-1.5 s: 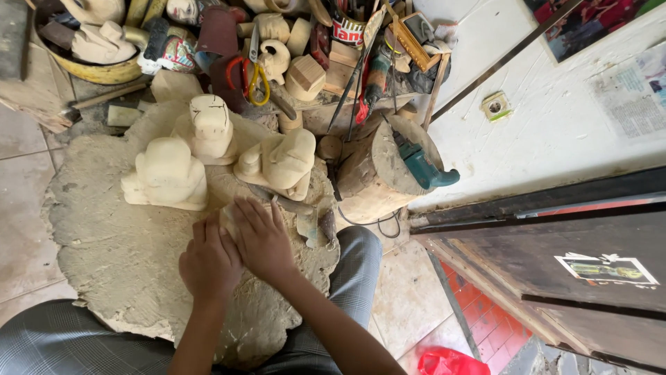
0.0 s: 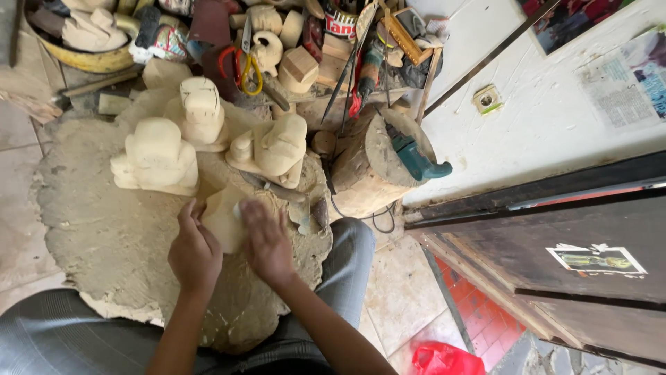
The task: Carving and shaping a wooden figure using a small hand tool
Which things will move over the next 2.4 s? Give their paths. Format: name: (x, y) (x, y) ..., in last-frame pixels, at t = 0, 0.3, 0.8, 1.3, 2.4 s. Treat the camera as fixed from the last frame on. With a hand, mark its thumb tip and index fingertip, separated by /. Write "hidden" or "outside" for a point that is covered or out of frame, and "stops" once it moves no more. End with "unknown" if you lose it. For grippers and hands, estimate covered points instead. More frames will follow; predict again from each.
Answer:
small whitish piece of sandpaper: (238, 210) (249, 199) (219, 214) hidden (233, 222)
left hand: (195, 226)/(192, 201) (196, 225)/(202, 213) (186, 231)/(196, 223) (186, 236)/(196, 233) (188, 237)/(195, 232)
right hand: (247, 232)/(242, 207) (249, 229)/(244, 207) (229, 231)/(217, 209) (209, 228)/(205, 219) (260, 237)/(246, 224)

